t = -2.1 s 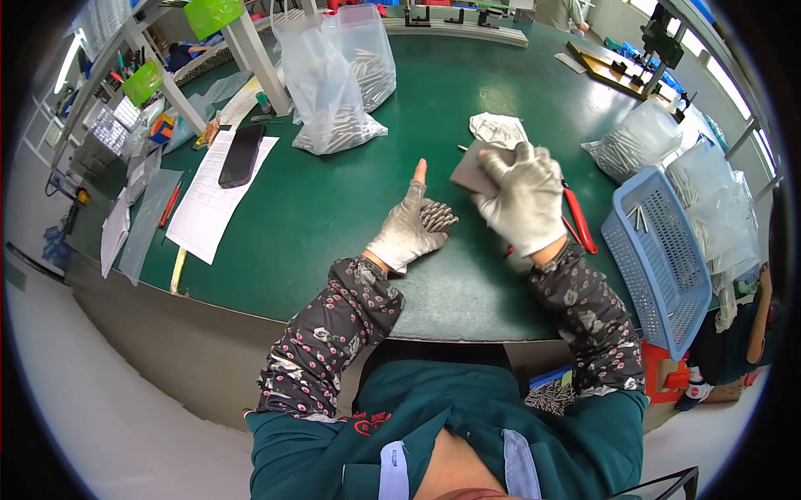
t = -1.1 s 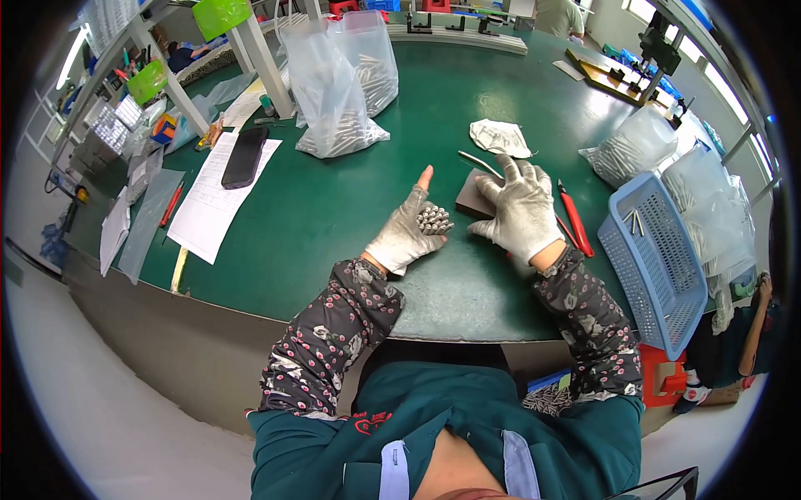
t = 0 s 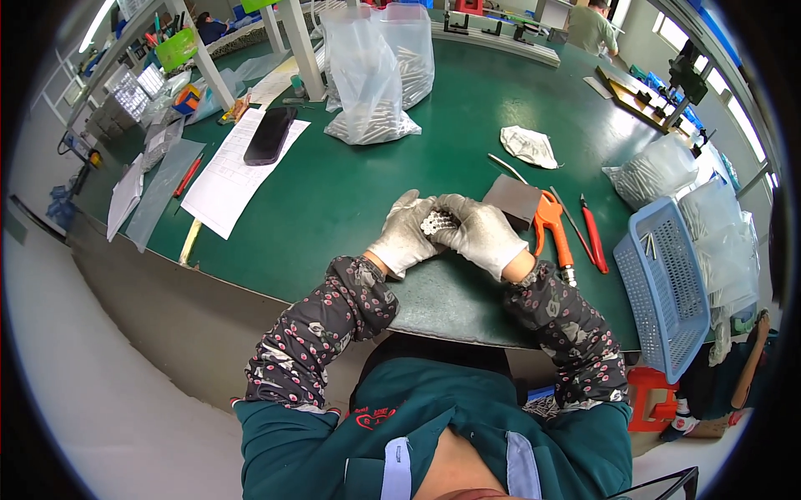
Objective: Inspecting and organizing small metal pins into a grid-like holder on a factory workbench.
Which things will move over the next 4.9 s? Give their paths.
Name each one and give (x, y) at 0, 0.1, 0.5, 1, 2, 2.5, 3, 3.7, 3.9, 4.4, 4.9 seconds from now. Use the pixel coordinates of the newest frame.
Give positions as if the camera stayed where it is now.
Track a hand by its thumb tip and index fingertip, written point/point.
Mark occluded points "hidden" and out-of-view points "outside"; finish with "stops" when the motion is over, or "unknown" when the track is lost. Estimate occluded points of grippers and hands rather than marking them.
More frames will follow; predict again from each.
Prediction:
gray-brown sanding block: (512, 200) (512, 200) (505, 195) (489, 171) (498, 178) (487, 191) (483, 198) (461, 222) (465, 218) (437, 226) (483, 183)
left hand: (451, 254)/(443, 209) (449, 254)/(445, 208) (444, 248)/(443, 218) (442, 254)/(442, 218) (443, 251)/(444, 222) (441, 250)/(442, 223) (439, 246)/(438, 216) (442, 251)/(437, 211) (440, 247)/(435, 218) (440, 242)/(444, 215) (438, 243)/(437, 225)
right hand: (428, 231)/(435, 207) (429, 232)/(436, 209) (496, 211)/(511, 162) (475, 201)/(479, 163) (483, 203)/(488, 169) (480, 209)/(485, 176) (479, 225)/(482, 184) (457, 252)/(455, 209) (461, 249)/(459, 203) (439, 255)/(424, 215) (480, 204)/(485, 171)

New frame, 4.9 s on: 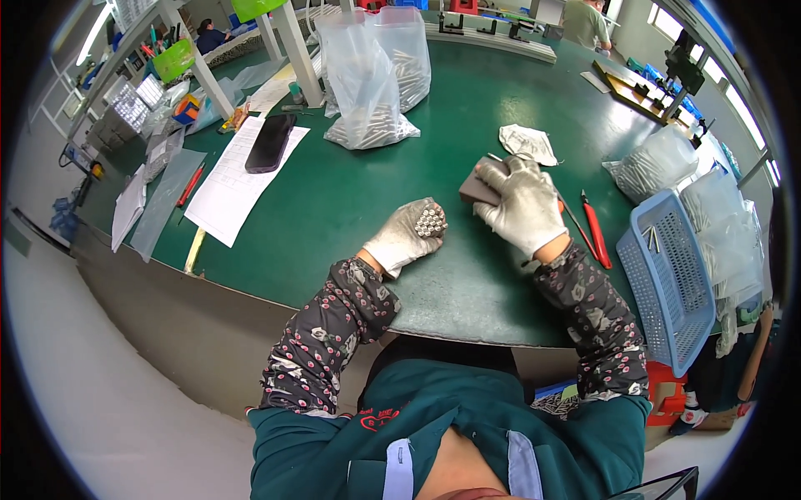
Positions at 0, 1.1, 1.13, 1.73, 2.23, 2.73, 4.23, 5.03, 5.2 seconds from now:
bundle of small metal pins: (431, 221) (433, 233) stops
gray-brown sanding block: (484, 184) (494, 202) stops
orange air blow gun: (548, 210) (614, 250) (609, 268) (573, 317) (557, 286) (550, 283) (541, 278) (551, 283) (543, 291)
right hand: (482, 205)/(486, 172) (604, 297)/(570, 252) (593, 317)/(562, 268) (552, 344)/(557, 318) (557, 313)/(564, 286) (557, 305)/(573, 282) (547, 305)/(558, 281) (555, 308)/(568, 286) (552, 312)/(565, 292)

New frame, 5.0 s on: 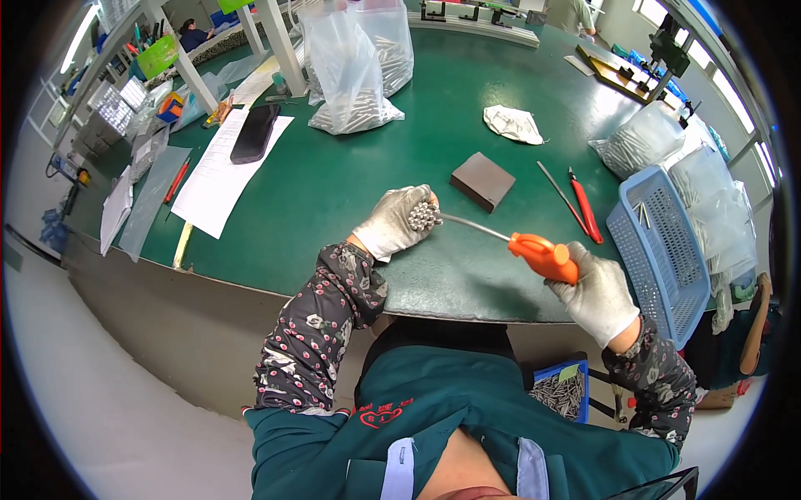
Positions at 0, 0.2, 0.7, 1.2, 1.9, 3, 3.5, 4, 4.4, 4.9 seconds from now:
orange air blow gun: (544, 256) (537, 265) (550, 255) (542, 259) (549, 244) (535, 267) (545, 251) (538, 241) (539, 253) (569, 206)
right hand: (549, 283)/(561, 261) (547, 288)/(559, 266) (552, 287)/(564, 266) (550, 284)/(562, 263) (553, 274)/(564, 253) (549, 286)/(559, 267) (550, 281)/(562, 261) (545, 269)/(556, 250) (549, 276)/(561, 254) (561, 231)/(563, 220)

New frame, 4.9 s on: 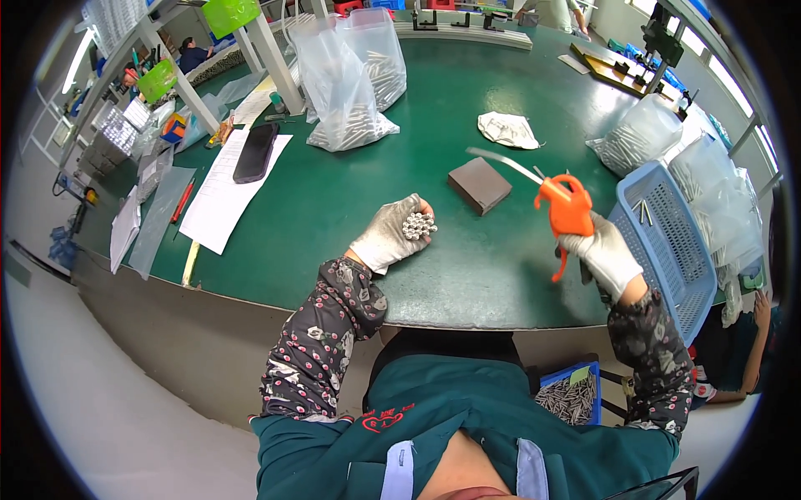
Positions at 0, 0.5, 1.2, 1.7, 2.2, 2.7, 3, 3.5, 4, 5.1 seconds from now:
gray-brown sanding block: (479, 185) (479, 185) (479, 185) (479, 185) (479, 185) (479, 185) (479, 185) (472, 180) (444, 225) (435, 228)
orange air blow gun: (568, 210) (534, 184) (540, 190) stops
left hand: (431, 244)/(430, 223) (440, 236)/(436, 213) (440, 243)/(440, 196) (441, 240)/(442, 198) (443, 242)/(442, 198) (443, 242)/(442, 204) (446, 243)/(442, 213) (445, 244)/(442, 217) (443, 245)/(437, 204) (439, 241)/(439, 213)
right hand: (561, 236)/(564, 224) (522, 212)/(525, 182) (440, 230)/(441, 210) (443, 227)/(442, 214) (437, 227)/(434, 212) (436, 223)/(439, 213) (434, 221)/(440, 211) (461, 193)/(475, 158) (456, 248)/(444, 199) (458, 232)/(448, 190)

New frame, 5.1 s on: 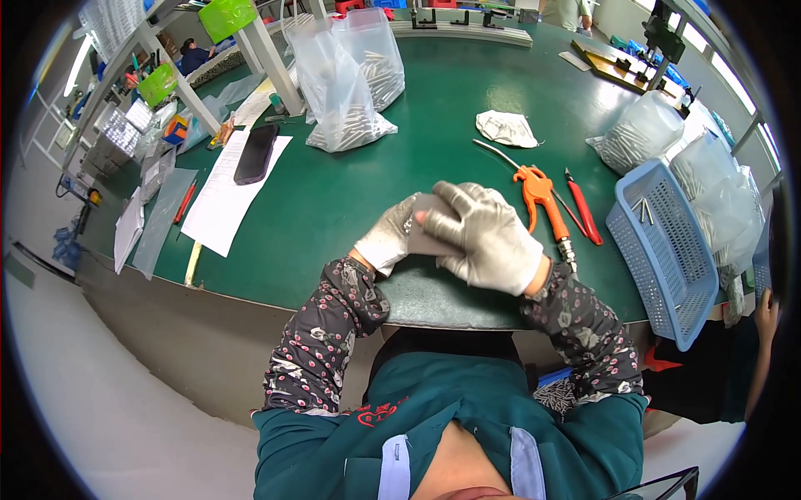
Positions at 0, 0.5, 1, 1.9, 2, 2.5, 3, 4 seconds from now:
gray-brown sanding block: (436, 225) (439, 222) (479, 196) (494, 204) stops
right hand: (459, 230)/(449, 188) (458, 236)/(448, 199) (477, 230)/(474, 186) (450, 224)/(453, 220) (442, 230)/(442, 225) (436, 230)/(433, 224) (435, 227)/(432, 225) (438, 222)/(433, 217)

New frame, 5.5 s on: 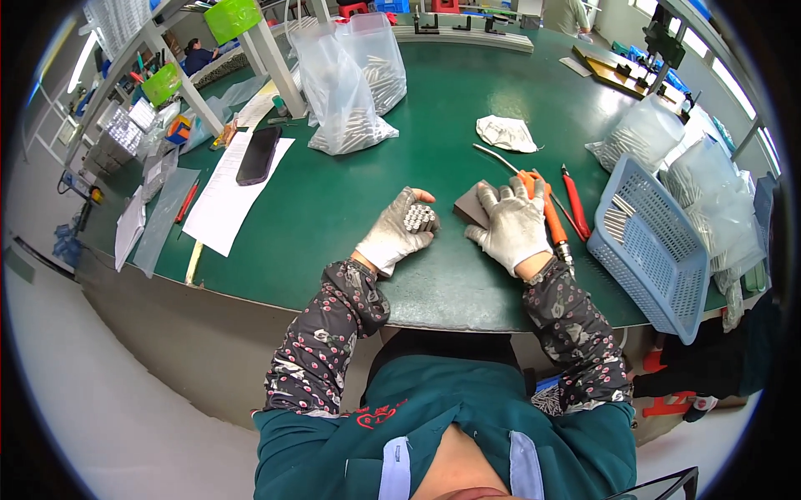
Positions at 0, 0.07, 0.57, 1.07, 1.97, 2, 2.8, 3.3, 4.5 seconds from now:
bundle of small metal pins: (419, 217) (422, 218) (418, 217) (401, 212) (397, 214) (397, 214) (389, 215) (404, 219) (409, 221)
gray-brown sanding block: (479, 205) (480, 198) (464, 173) (478, 189) (473, 191) (473, 192) (472, 193) (484, 198) (484, 198)
left hand: (434, 242)/(432, 201) (436, 240)/(434, 202) (434, 239)/(427, 193) (416, 230)/(408, 190) (410, 230)/(404, 198) (413, 230)/(408, 198) (404, 234)/(396, 200) (423, 237)/(419, 186) (424, 246)/(416, 211)
right hand: (475, 227)/(486, 184) (470, 224)/(483, 181) (467, 199)/(467, 165) (443, 217)/(457, 186) (438, 219)/(454, 188) (440, 219)/(456, 189) (438, 218)/(448, 184) (426, 228)/(435, 202) (417, 228)/(423, 202)

